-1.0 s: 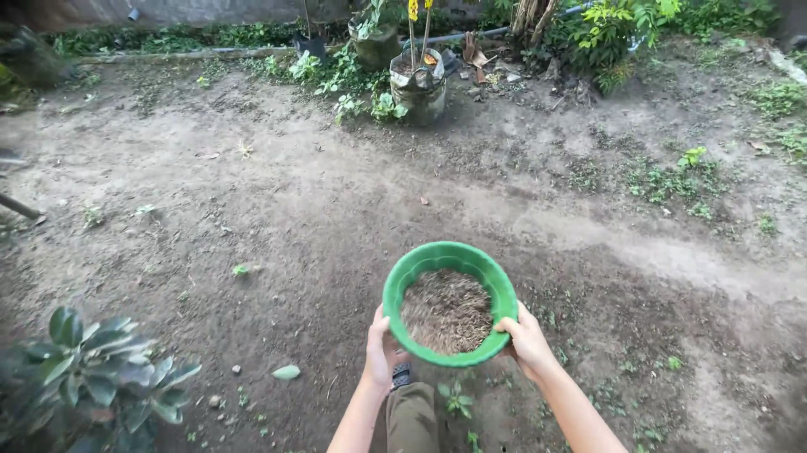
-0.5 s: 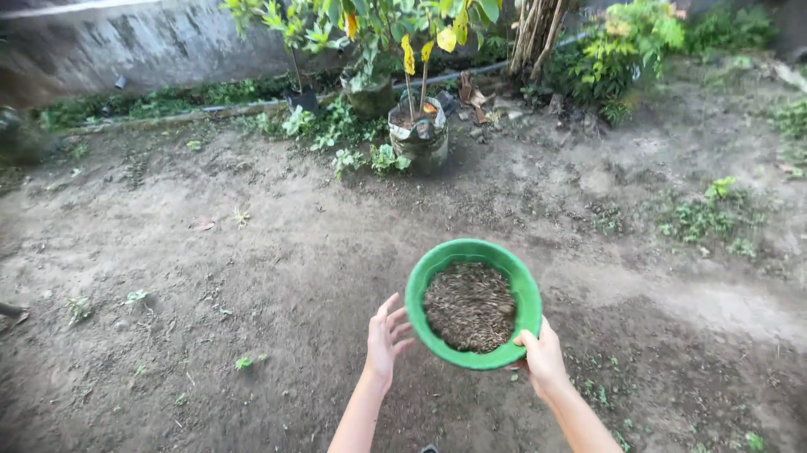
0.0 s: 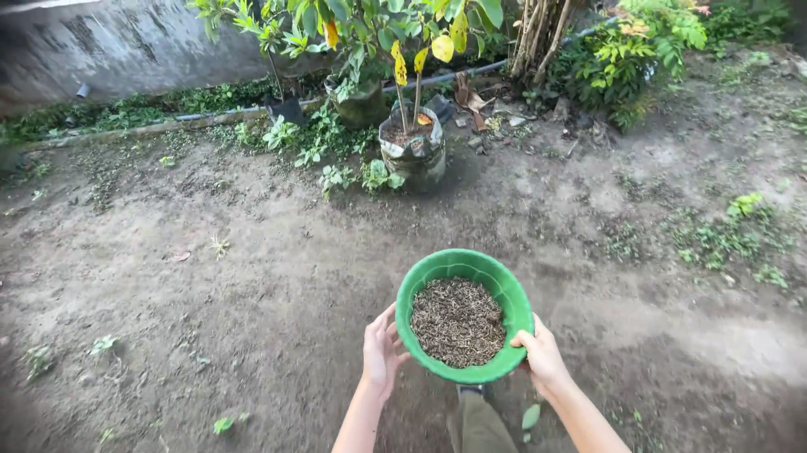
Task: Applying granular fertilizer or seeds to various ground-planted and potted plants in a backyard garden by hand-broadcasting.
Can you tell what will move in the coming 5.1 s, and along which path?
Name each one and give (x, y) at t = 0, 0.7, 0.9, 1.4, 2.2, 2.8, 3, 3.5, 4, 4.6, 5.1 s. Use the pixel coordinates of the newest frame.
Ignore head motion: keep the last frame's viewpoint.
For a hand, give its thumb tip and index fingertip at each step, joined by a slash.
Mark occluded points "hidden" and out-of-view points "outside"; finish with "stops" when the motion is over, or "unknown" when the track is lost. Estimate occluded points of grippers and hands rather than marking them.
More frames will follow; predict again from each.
green plastic bowl of granules: (463, 315) (445, 205) (438, 187) (413, 134) (414, 108) (417, 131) (409, 150) (388, 169) (383, 165) (411, 130) (422, 111)
left hand: (381, 314)/(399, 303) (407, 220)/(413, 222) (403, 201)/(407, 203) (386, 147)/(386, 140) (401, 118)/(390, 117) (401, 137)/(397, 143) (390, 156)/(386, 159) (371, 174)/(369, 179) (367, 170)/(367, 176) (395, 140)/(387, 142) (406, 125)/(400, 119)
right hand: (515, 339)/(511, 315) (494, 169)/(492, 154) (465, 140)/(461, 132) (422, 113)/(415, 114) (422, 114)/(409, 115) (431, 124)/(424, 120) (431, 113)/(424, 110) (425, 113)/(422, 113) (425, 96)/(425, 94) (413, 94)/(407, 96) (421, 97)/(412, 98)

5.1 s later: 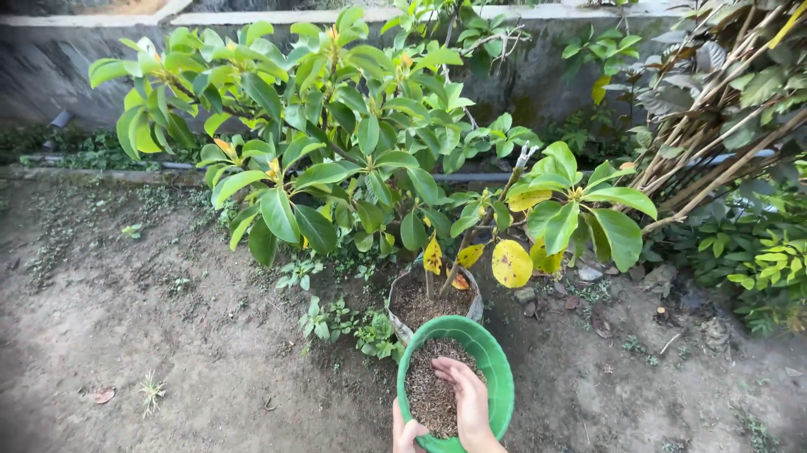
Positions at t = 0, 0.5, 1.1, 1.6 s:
green plastic bowl of granules: (455, 384) (451, 380) (426, 381) (426, 384)
left hand: (419, 427)/(414, 381) (419, 433)/(402, 380) (406, 434)/(380, 382) (391, 424)/(383, 391)
right hand: (459, 367)/(443, 358) (478, 352)/(461, 334) (445, 358)/(426, 341) (427, 364)/(415, 356)

